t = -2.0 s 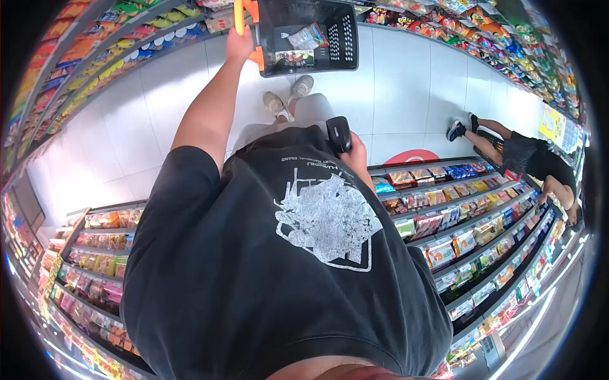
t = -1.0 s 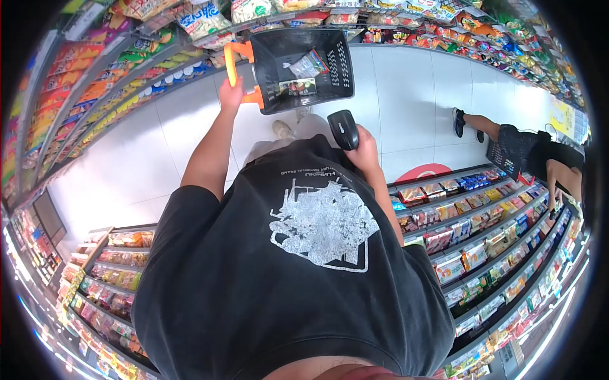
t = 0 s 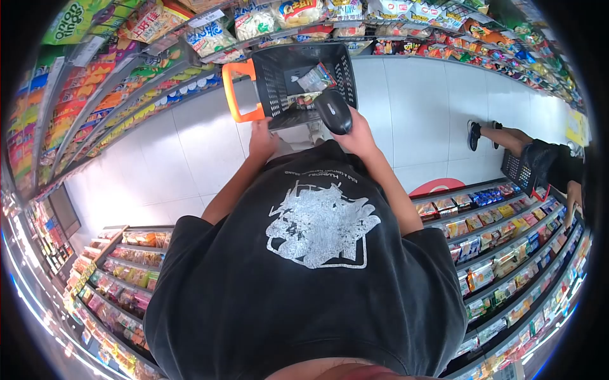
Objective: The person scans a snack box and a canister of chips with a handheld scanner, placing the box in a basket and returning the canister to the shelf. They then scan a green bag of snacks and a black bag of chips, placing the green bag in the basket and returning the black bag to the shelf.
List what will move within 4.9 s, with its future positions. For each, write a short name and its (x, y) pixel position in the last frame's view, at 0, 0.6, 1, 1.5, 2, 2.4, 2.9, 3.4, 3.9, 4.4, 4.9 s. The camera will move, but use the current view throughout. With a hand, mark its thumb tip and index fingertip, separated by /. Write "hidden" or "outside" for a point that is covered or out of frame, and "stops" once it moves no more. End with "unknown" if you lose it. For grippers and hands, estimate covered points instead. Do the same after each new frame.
black handheld barcode scanner: (334, 112) (305, 93) (255, 80) (257, 103) (245, 113) (254, 117) (255, 124) (257, 130) (271, 134) (273, 134) (254, 140)
left hand: (274, 133)/(266, 119) (325, 123)/(325, 106) (289, 125)/(289, 97) (289, 145)/(295, 123) (287, 148)/(288, 127) (282, 156)/(291, 135) (282, 158)/(289, 143) (284, 159)/(283, 153) (297, 154)/(295, 152) (293, 158)/(292, 154) (277, 161)/(276, 157)
right hand: (330, 130)/(335, 109) (300, 130)/(298, 87) (318, 123)/(316, 105) (364, 114)/(366, 104) (452, 344)/(468, 342) unknown

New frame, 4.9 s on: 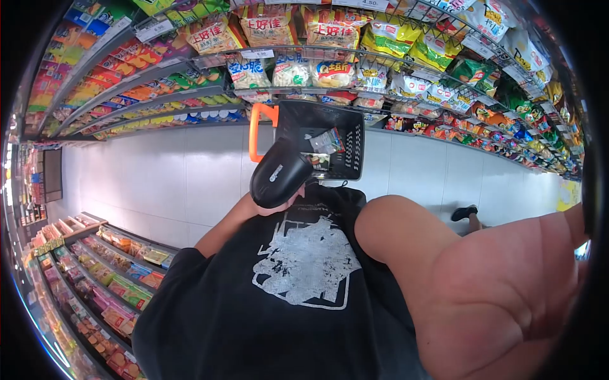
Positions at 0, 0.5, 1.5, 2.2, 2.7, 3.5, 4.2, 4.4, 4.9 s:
black shopping basket with orange handle: (322, 139) (322, 139) (322, 139) (322, 139) (322, 139) (322, 139) (313, 139) (311, 138) (272, 135)
black handheld barcode scanner: (280, 174) (271, 162) (283, 154) (291, 152) (291, 155) (342, 171) (306, 187) (293, 185) (245, 185)
left hand: (295, 198)/(295, 195) (286, 188)/(284, 187) (295, 181)/(296, 176) (299, 183)/(300, 179) (295, 181)/(305, 172) (272, 156)/(270, 139) (268, 152)/(266, 137) (265, 152)/(263, 135) (228, 155)/(225, 138)

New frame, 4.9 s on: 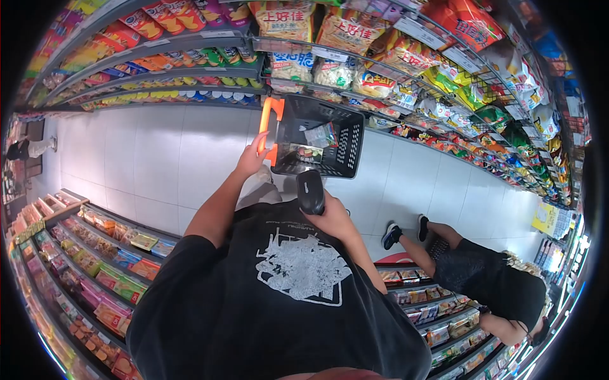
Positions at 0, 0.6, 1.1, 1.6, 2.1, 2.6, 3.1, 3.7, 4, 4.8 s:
black shopping basket with orange handle: (316, 136) (244, 135) (210, 140) (204, 147) (197, 161) (197, 171) (184, 177) (178, 183) (181, 180) (186, 176)
black handheld barcode scanner: (310, 192) (241, 180) (230, 184) (256, 189) (261, 192) (247, 187) (235, 186) (235, 187) (242, 187) (253, 190)
left hand: (268, 150)/(266, 132) (215, 148)/(212, 131) (179, 145)/(177, 131) (170, 147)/(167, 133) (170, 178)/(164, 165) (187, 221)/(183, 213) (203, 237)/(188, 231) (186, 240)/(180, 235) (178, 233)/(173, 226) (169, 222)/(161, 207)
right hand: (306, 214)/(310, 193) (241, 205)/(243, 180) (231, 204)/(231, 183) (250, 210)/(257, 189) (252, 210)/(262, 196) (241, 207)/(247, 188) (232, 206)/(236, 187) (232, 206)/(235, 188) (237, 204)/(243, 186) (247, 208)/(254, 192)

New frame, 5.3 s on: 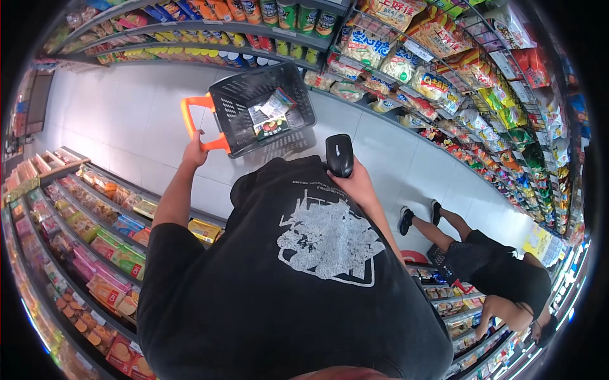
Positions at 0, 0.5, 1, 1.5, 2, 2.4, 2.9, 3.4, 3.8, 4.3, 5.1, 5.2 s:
black shopping basket with orange handle: (261, 110) (271, 109) (299, 109) (343, 115) (366, 123) (367, 124) (367, 123) (357, 122) (351, 116) (348, 115) (321, 107) (314, 105)
black handheld barcode scanner: (340, 155) (344, 157) (356, 169) (365, 175) (372, 174) (366, 169) (368, 172) (368, 172) (363, 171) (361, 166) (365, 169) (365, 170)
left hand: (207, 150)/(203, 134) (211, 142)/(209, 125) (233, 131)/(234, 112) (285, 126)/(287, 109) (315, 129)/(319, 114) (319, 134)/(321, 119) (318, 130)/(322, 113) (302, 112)/(308, 101) (295, 118)/(300, 105) (294, 118)/(300, 106) (253, 108)/(259, 95) (242, 106)/(249, 92)
right hand: (330, 173)/(336, 157) (336, 174)/(343, 157) (345, 183)/(353, 172) (354, 187)/(362, 179) (361, 184)/(370, 176) (354, 180)/(365, 170) (356, 184)/(367, 174) (358, 185)/(368, 174) (352, 184)/(362, 172) (350, 180)/(359, 167) (355, 183)/(364, 172) (355, 184)/(364, 172)

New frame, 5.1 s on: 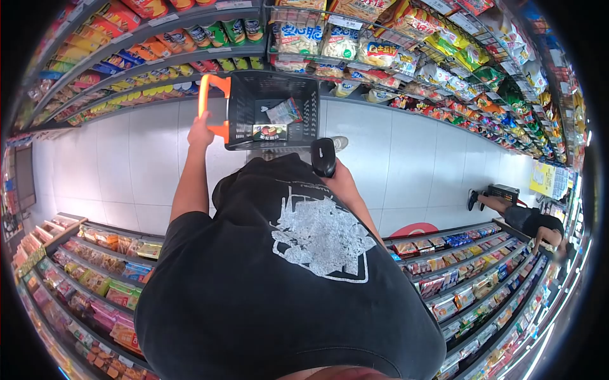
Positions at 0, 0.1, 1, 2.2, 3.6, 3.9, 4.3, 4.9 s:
black shopping basket with orange handle: (271, 110) (264, 110) (249, 111) (338, 109) (248, 110) (245, 110) (265, 108) (326, 108)
black handheld barcode scanner: (324, 158) (323, 159) (315, 159) (344, 157) (326, 149) (328, 148) (341, 156) (372, 147)
left hand: (207, 131)/(210, 117) (197, 132)/(200, 118) (199, 127)/(194, 126) (288, 137)/(294, 129) (189, 118)/(172, 109) (192, 124)/(167, 110) (214, 125)/(185, 108) (268, 131)/(251, 99)
right hand: (316, 175)/(324, 161) (316, 176)/(324, 161) (309, 178)/(318, 162) (336, 173)/(345, 160) (327, 169)/(330, 152) (328, 166)/(332, 149) (341, 174)/(347, 159) (371, 165)/(376, 149)

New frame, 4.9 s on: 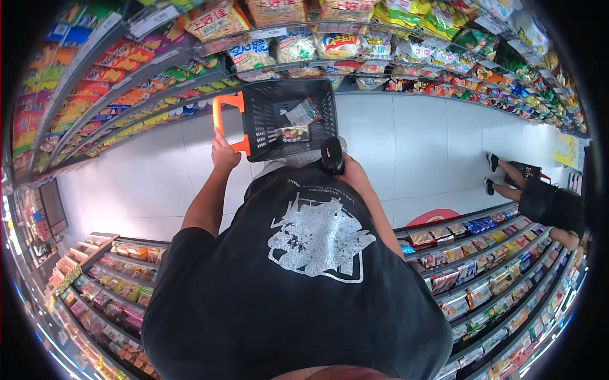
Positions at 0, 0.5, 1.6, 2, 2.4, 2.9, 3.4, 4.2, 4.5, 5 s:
black shopping basket with orange handle: (288, 119) (326, 113) (376, 111) (368, 111) (352, 113) (328, 116) (292, 118) (263, 121) stops
black handheld barcode scanner: (332, 155) (395, 148) (400, 146) (398, 145) (399, 145) (394, 144) (394, 145) (368, 128) (352, 113) (255, 162)
left hand: (237, 152)/(213, 129) (286, 146)/(266, 115) (345, 141)/(349, 128) (338, 140)/(335, 127) (314, 140)/(310, 130) (281, 140)/(276, 134) (243, 153)/(238, 155) (288, 187)/(285, 185) (304, 170)/(304, 163) (278, 177)/(276, 160)
right hand: (333, 174)/(338, 155) (393, 166)/(398, 151) (403, 165)/(406, 146) (401, 164)/(404, 146) (401, 163)/(403, 145) (398, 164)/(399, 147) (397, 163)/(399, 148) (365, 143)/(367, 129) (334, 138)/(337, 129) (260, 184)/(248, 154)

